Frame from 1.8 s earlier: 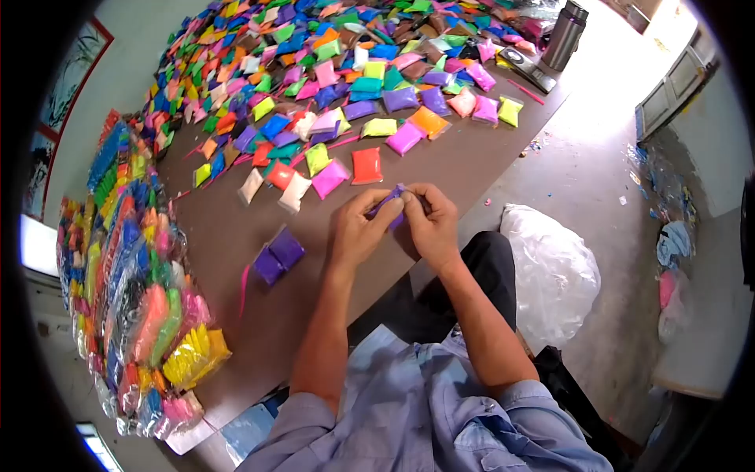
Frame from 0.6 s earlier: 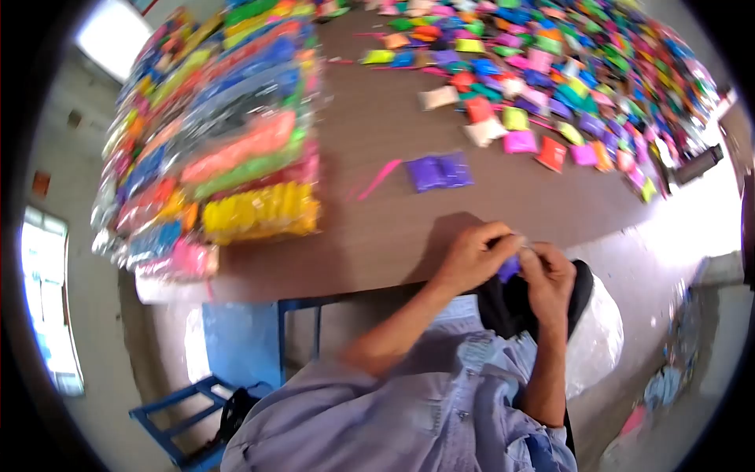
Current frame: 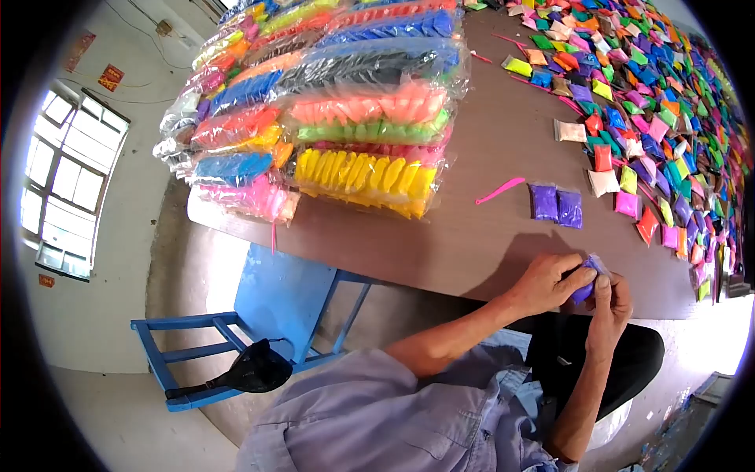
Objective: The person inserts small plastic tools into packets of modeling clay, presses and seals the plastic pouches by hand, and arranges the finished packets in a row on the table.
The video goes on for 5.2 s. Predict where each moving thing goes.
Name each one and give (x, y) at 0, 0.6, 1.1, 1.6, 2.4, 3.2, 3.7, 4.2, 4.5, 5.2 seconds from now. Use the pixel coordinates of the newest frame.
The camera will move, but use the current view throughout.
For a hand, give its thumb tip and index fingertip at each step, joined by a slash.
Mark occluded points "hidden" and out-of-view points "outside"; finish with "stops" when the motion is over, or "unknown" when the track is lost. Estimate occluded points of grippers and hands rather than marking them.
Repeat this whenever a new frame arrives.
purple clay packet: (585, 281) (600, 275) (599, 277) (597, 275) (592, 280) (595, 287) (598, 281) (598, 277) (601, 271) (605, 266)
left hand: (592, 274)/(580, 278) (595, 277)/(579, 277) (594, 278)/(580, 278) (592, 271)/(585, 269) (595, 274)/(587, 270) (594, 271)/(591, 272) (598, 271)/(596, 268) (597, 273)/(593, 269) (592, 268)/(584, 274) (596, 275)/(580, 281)
right hand: (606, 276)/(597, 276) (614, 274)/(606, 275) (610, 275)/(603, 273) (606, 273)/(601, 269) (605, 276)/(603, 272) (606, 281)/(606, 277) (603, 281)/(604, 277) (603, 282)/(606, 275) (609, 281)/(612, 270) (610, 280)/(610, 268)

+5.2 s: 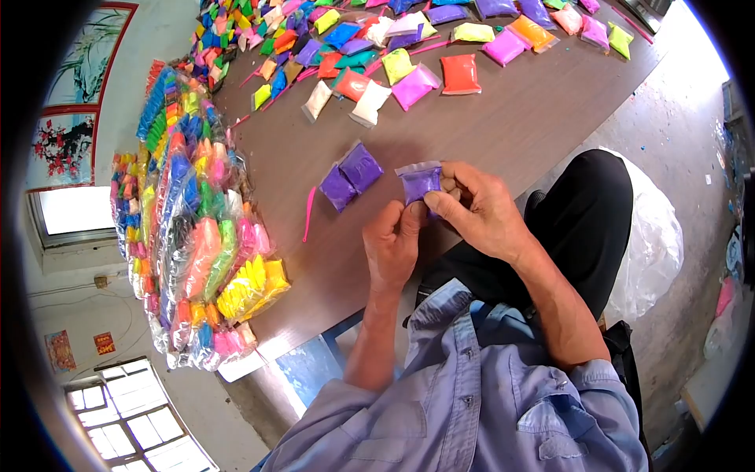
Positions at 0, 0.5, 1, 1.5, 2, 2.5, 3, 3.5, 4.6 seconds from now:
purple clay packet: (420, 185) (419, 187) (417, 189) (419, 204) (473, 161) (497, 163) (501, 164) (499, 166) (499, 173)
pink plastic clay tool: (309, 212) (309, 212) (309, 212) (309, 212) (309, 212) (310, 210) (337, 250) (367, 304) (368, 301)
left hand: (419, 204)/(415, 222) (415, 201)/(410, 219) (412, 200)/(410, 215) (409, 200)/(409, 220) (377, 203)/(382, 199) (309, 220)/(301, 219) (324, 260)/(323, 262) (362, 316)/(361, 315) (357, 315)/(357, 311)
right hand: (431, 197)/(430, 180) (431, 204)/(430, 184) (429, 206)/(431, 191) (426, 202)/(428, 196) (481, 158)/(481, 146) (491, 168)/(504, 156) (496, 166)/(506, 155) (495, 167)/(507, 158) (502, 161)/(506, 151)

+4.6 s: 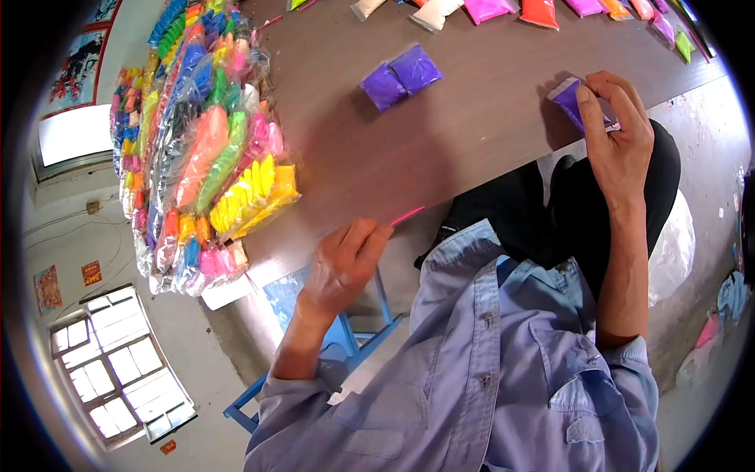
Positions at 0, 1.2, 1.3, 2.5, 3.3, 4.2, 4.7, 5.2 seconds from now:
pink plastic clay tool: (398, 221) (383, 228) (398, 231) (482, 221) (564, 98) (570, 76) (566, 90) (556, 95)
left hand: (381, 236)/(385, 229) (370, 228)/(369, 223) (384, 238)/(385, 232) (467, 229)/(470, 223) (559, 97)/(551, 96) (564, 70)/(557, 68) (557, 86)/(551, 87) (548, 99)/(543, 97)
right hand: (585, 93)/(588, 86) (592, 95)/(596, 92) (590, 94)/(595, 89) (617, 122)/(614, 104) (582, 138)/(591, 109) (592, 138)/(592, 112) stops

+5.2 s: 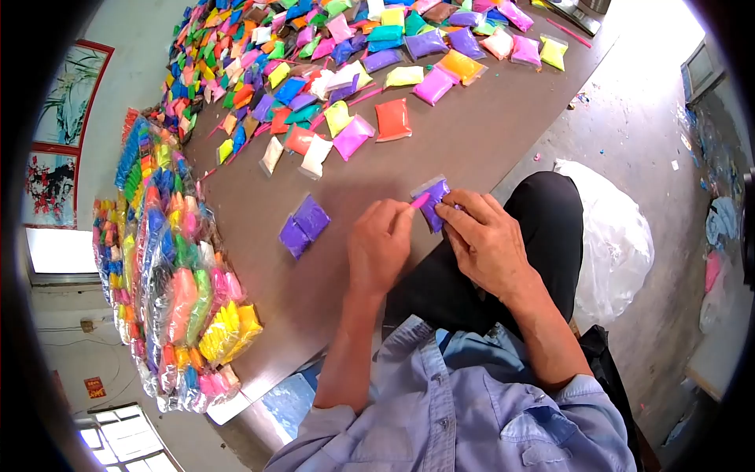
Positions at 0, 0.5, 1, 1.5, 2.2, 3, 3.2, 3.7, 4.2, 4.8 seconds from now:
purple clay packet: (434, 203) (435, 204) (438, 203) (436, 202) (434, 201) (429, 196) (430, 197) (424, 198) (419, 204) (419, 203)
pink plastic clay tool: (415, 204) (423, 203) (437, 196) (422, 181) (418, 205) (406, 209) (386, 201) (382, 205) (381, 199) (297, 226)
left hand: (409, 211)/(406, 211) (414, 206)/(410, 206) (428, 198)/(423, 200) (414, 187)/(410, 189) (408, 216)/(404, 216) (401, 216)/(398, 218) (383, 211)/(380, 214) (379, 212)/(377, 216) (375, 209)/(374, 210) (295, 238)/(295, 239)
right hand: (452, 226)/(443, 209) (450, 225)/(442, 210) (450, 226)/(441, 211) (449, 222)/(444, 207) (439, 221)/(440, 198) (437, 210)/(438, 199) (437, 210)/(439, 197) (433, 214)/(430, 197) (429, 220)/(426, 205) (431, 223)/(424, 206)

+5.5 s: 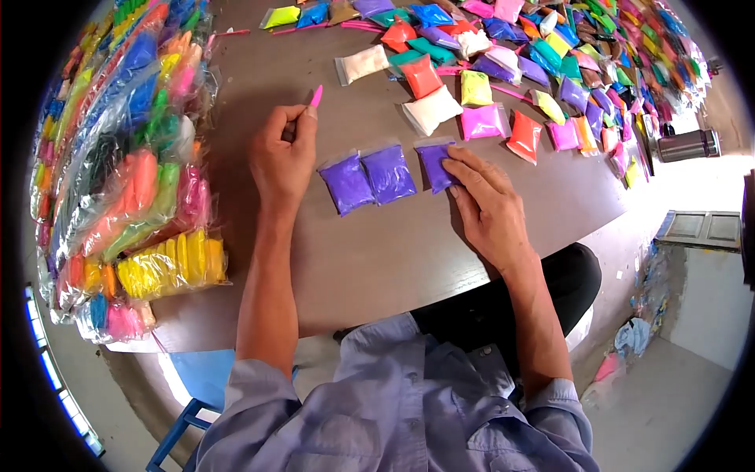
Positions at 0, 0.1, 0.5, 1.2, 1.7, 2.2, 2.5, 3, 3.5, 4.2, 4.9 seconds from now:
purple clay packet: (439, 165) (438, 164) (431, 164) (418, 164) (412, 164) (384, 168) (391, 167) stops
pink plastic clay tool: (314, 103) (314, 102) (316, 101) (319, 102) (331, 111) (331, 146) (318, 134) (306, 129) (404, 206) (517, 302) (516, 300)
light purple clay packet: (573, 94) (573, 94) (573, 94) (573, 94) (573, 94) (573, 94) (573, 94) (573, 94) (592, 105) (439, 188) (478, 165)
left hand: (310, 111)/(306, 115) (309, 111)/(306, 114) (310, 108)/(306, 114) (313, 109)/(310, 114) (325, 120)/(321, 125) (320, 152)/(315, 149) (310, 143)/(308, 142) (298, 137)/(295, 133) (434, 208)/(443, 205) (503, 306)/(490, 304) (499, 306)/(494, 305)
right hand: (456, 187)/(450, 165) (455, 186)/(449, 163) (449, 187)/(445, 162) (431, 186)/(425, 162) (401, 202)/(394, 174) (366, 209)/(361, 180) (411, 205)/(416, 173) (608, 127)/(610, 128) (604, 122)/(612, 119) (474, 193)/(451, 179) (526, 171)/(525, 153)

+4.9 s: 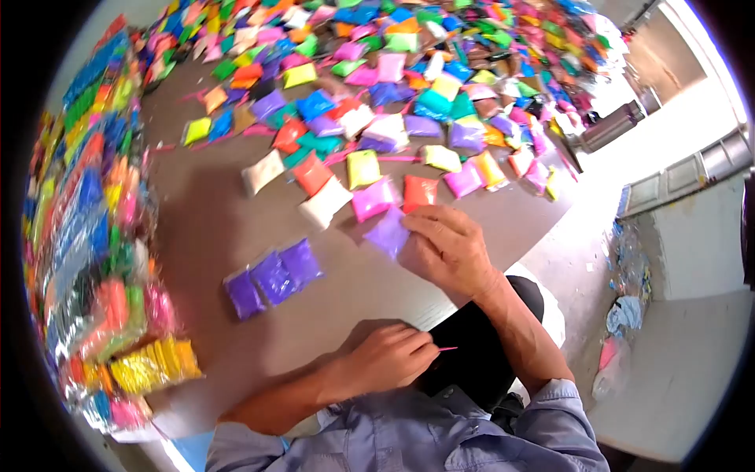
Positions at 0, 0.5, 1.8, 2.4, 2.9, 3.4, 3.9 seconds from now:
pink plastic clay tool: (442, 349) (448, 322) (510, 258) (501, 238) (472, 228) (486, 262) (488, 254)
light purple clay packet: (389, 232) (495, 147) (485, 149) stops
dark purple clay packet: (401, 91) (401, 91) (407, 79) (509, 177) (511, 242) (493, 257) (492, 252)
left hand: (428, 358)/(421, 359) (435, 330)/(436, 324) (500, 264)/(497, 259) (492, 246)/(493, 242) (467, 236)/(466, 232) (478, 267)/(477, 262) (479, 264)/(482, 258)
right hand: (417, 236)/(407, 223) (506, 166)/(511, 154) (417, 81)/(414, 73) (529, 189)/(521, 165) (522, 249)/(524, 236) (493, 273)/(506, 261) (496, 279)/(496, 268)

